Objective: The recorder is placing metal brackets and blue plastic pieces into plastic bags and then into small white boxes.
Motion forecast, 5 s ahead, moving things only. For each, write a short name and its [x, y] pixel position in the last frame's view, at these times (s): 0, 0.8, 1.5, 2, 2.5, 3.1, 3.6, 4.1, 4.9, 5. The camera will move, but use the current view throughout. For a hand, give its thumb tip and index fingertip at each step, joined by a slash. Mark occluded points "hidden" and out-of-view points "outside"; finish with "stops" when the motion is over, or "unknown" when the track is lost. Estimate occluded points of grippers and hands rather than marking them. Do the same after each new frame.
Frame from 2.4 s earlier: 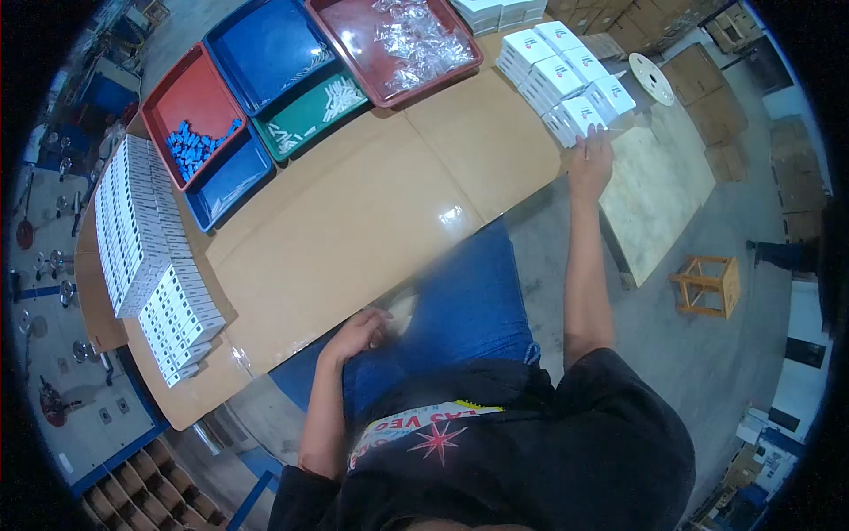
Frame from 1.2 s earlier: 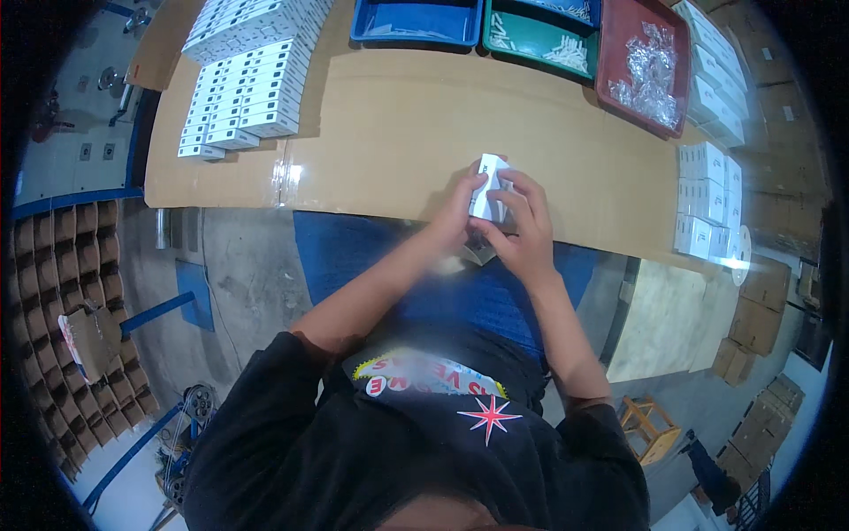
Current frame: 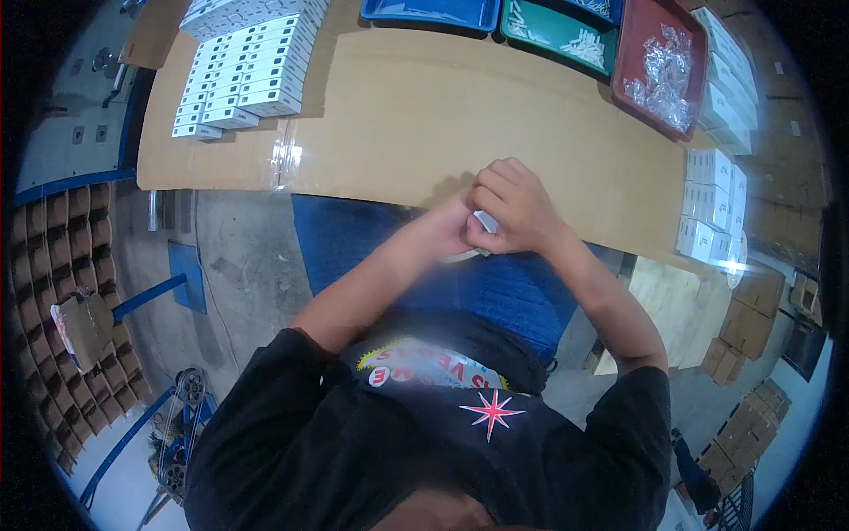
small white box: [486, 222] [493, 230] [496, 233] [498, 232] [544, 213] [579, 202] [577, 191] [579, 180] [548, 168] [548, 168]
white square plate with metal bracket: hidden hidden hidden hidden [486, 199] [475, 173] [465, 158] [469, 155] [478, 152] [478, 152]
left hand: [496, 190]/[511, 195] [503, 195]/[517, 199] [510, 202]/[522, 208] [505, 199]/[518, 209] [473, 152]/[516, 175] [461, 151]/[494, 149] [455, 149]/[455, 127] [479, 183]/[445, 121] [471, 181]/[452, 118] [472, 181]/[451, 117]
right hand: [476, 222]/[482, 205] [486, 230]/[493, 213] [488, 232]/[495, 215] [487, 235]/[491, 213] [522, 213]/[555, 206] [564, 180]/[563, 170] [575, 178]/[571, 161] [586, 162]/[583, 147] [558, 202]/[557, 195] [558, 202]/[557, 195]

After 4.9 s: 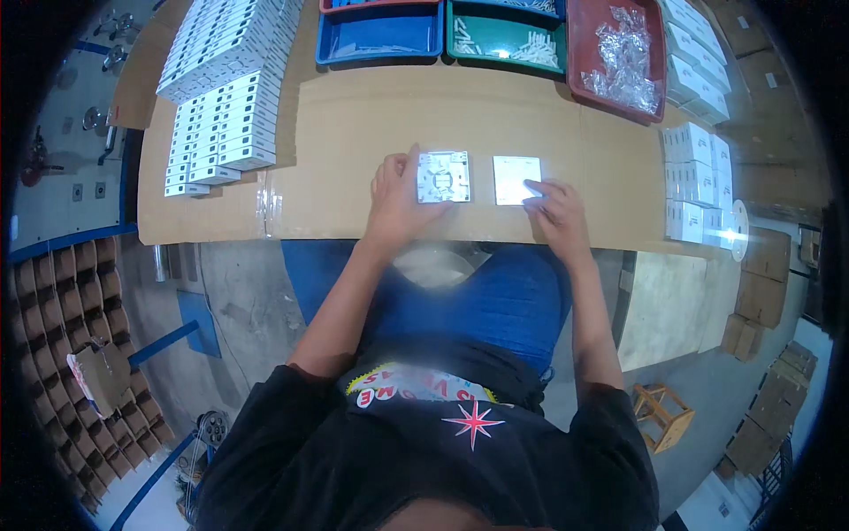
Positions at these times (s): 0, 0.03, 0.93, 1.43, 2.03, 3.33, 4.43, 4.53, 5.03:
small clear plastic bag: hidden hidden hidden [632, 92] [645, 106] [467, 209] hidden hidden hidden
left hand: [444, 204]/[416, 147] [445, 205]/[415, 146] [420, 206]/[400, 154] [410, 196]/[395, 158] [404, 192]/[390, 159] [461, 198]/[465, 199] [413, 185]/[414, 188] stops
right hand: [534, 211]/[532, 204] [533, 211]/[531, 204] [623, 110]/[625, 103] [620, 98]/[624, 90] [636, 119]/[638, 107] [485, 208]/[473, 197] [499, 57]/[492, 55] [499, 57]/[493, 56] [500, 54]/[495, 49]

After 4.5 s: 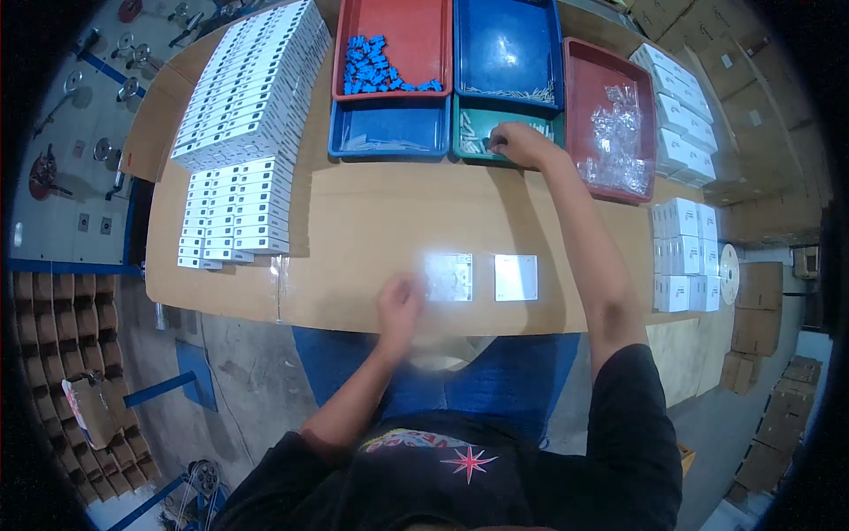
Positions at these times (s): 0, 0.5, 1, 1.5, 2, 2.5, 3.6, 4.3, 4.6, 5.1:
small clear plastic bag: hidden hidden [436, 276] [447, 286] [446, 289] [452, 289] [425, 269] stops
white plastic wall plug: hidden [496, 140] [472, 252] [448, 281] [446, 288] hidden hidden hidden hidden hidden
white plastic wall plug: hidden hidden hidden hidden hidden hidden hidden [473, 131] [497, 139] [448, 268]
left hand: [419, 279]/[420, 282] [419, 279]/[422, 282] [428, 274]/[431, 275] [442, 286]/[442, 277] [431, 280]/[437, 269] [435, 284]/[444, 279] [406, 269]/[415, 271] [405, 268]/[412, 269] [403, 270]/[410, 269] [414, 266]/[424, 264]
right hand: [499, 149]/[493, 146] [500, 146]/[495, 140] [481, 254]/[476, 248] [456, 287]/[454, 281] [453, 296]/[455, 286] [460, 284]/[463, 280] [489, 146]/[489, 140] [474, 136]/[477, 134] [486, 136]/[490, 133] [453, 270]/[452, 263]

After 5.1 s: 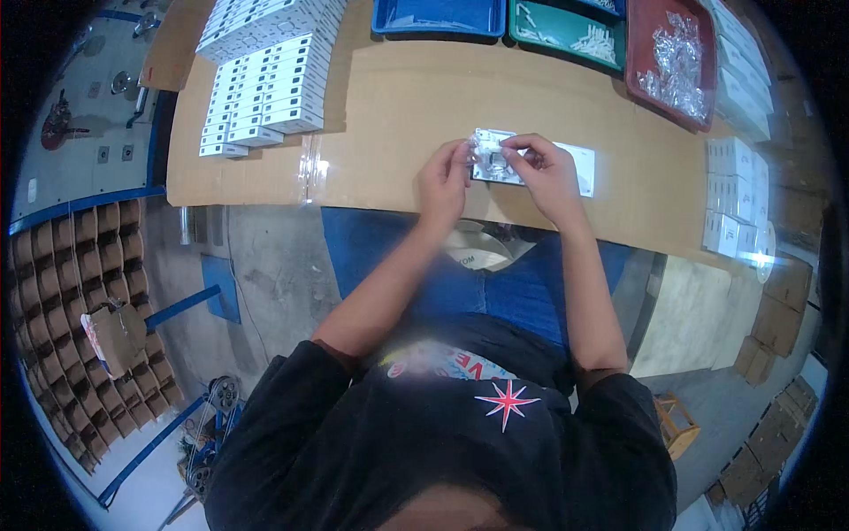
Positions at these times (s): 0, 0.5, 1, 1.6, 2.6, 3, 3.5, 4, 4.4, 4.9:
small clear plastic bag: [480, 150] [486, 163] [478, 170] [479, 156] hidden hidden hidden [484, 158] stops
small metal screw: hidden hidden hidden hidden hidden hidden outside [492, 154] [487, 154] [485, 153]
left hand: [463, 146]/[472, 146] [476, 158]/[482, 154] [465, 152]/[481, 154] [469, 157]/[468, 150] [462, 159]/[463, 156] [462, 157]/[464, 155] [461, 156]/[462, 154] [469, 149]/[472, 147] stops
right hand: [506, 152]/[505, 145] [494, 161]/[499, 155] [487, 175]/[490, 166] [525, 126]/[525, 123] outside outside outside [499, 159]/[498, 156] [496, 154]/[499, 151] [492, 151]/[495, 150]

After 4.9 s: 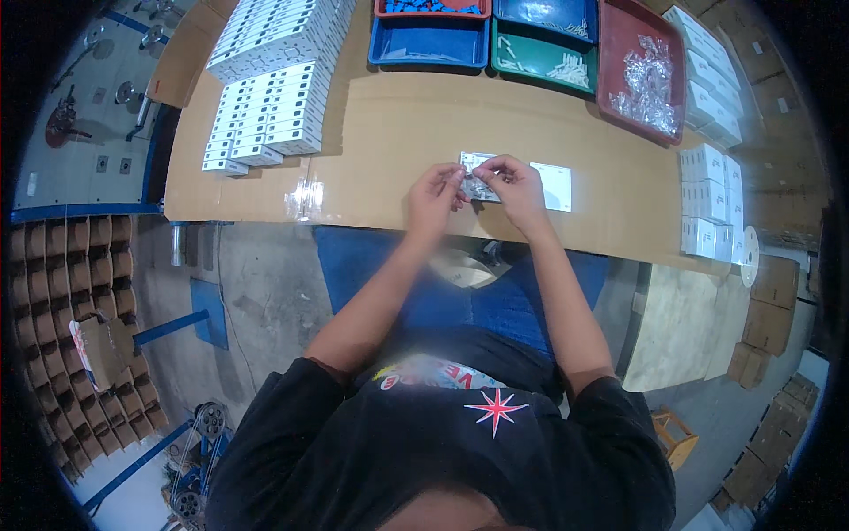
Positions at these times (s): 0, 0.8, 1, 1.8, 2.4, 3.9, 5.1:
small metal screw: hidden hidden hidden hidden [550, 27] [479, 170] [465, 177]
right hand: [476, 172]/[479, 172] [473, 182]/[474, 176] [476, 179]/[478, 173] [547, 45]/[547, 43] [550, 30]/[551, 26] [486, 167]/[486, 163] [471, 178]/[473, 172]

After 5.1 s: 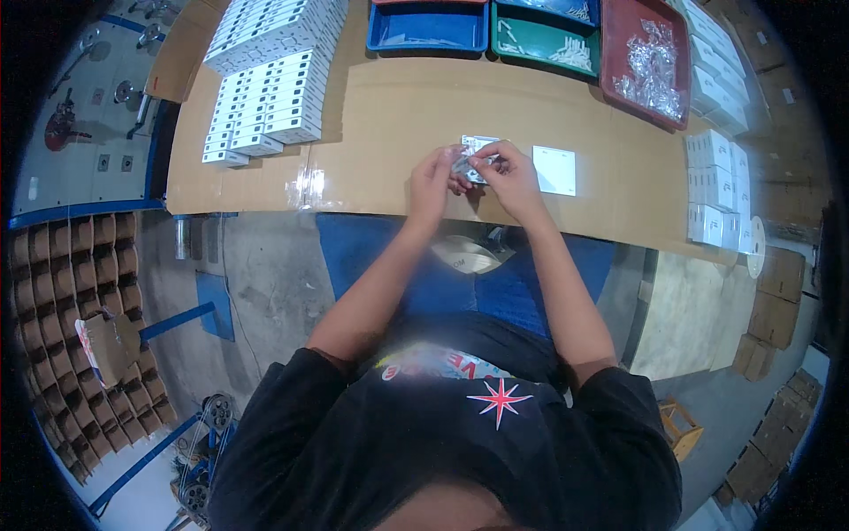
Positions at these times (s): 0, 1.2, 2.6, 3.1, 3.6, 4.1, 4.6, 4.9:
thin translucent plastic strip: hidden hidden [452, 38] [510, 147] [503, 161] [493, 163] [487, 161] [481, 162]
left hand: [448, 151]/[463, 151] [461, 157]/[463, 153] [466, 162]/[470, 163] [461, 155]/[467, 158] [457, 154]/[463, 157] [457, 154]/[462, 156] [455, 154]/[467, 157] [465, 159]/[470, 159]
right hand: [473, 162]/[475, 157] [492, 136]/[494, 134] [458, 39]/[460, 35] [519, 149]/[517, 146] [511, 164]/[510, 162] [503, 168]/[505, 162] [500, 168]/[500, 162] [489, 166]/[489, 159]

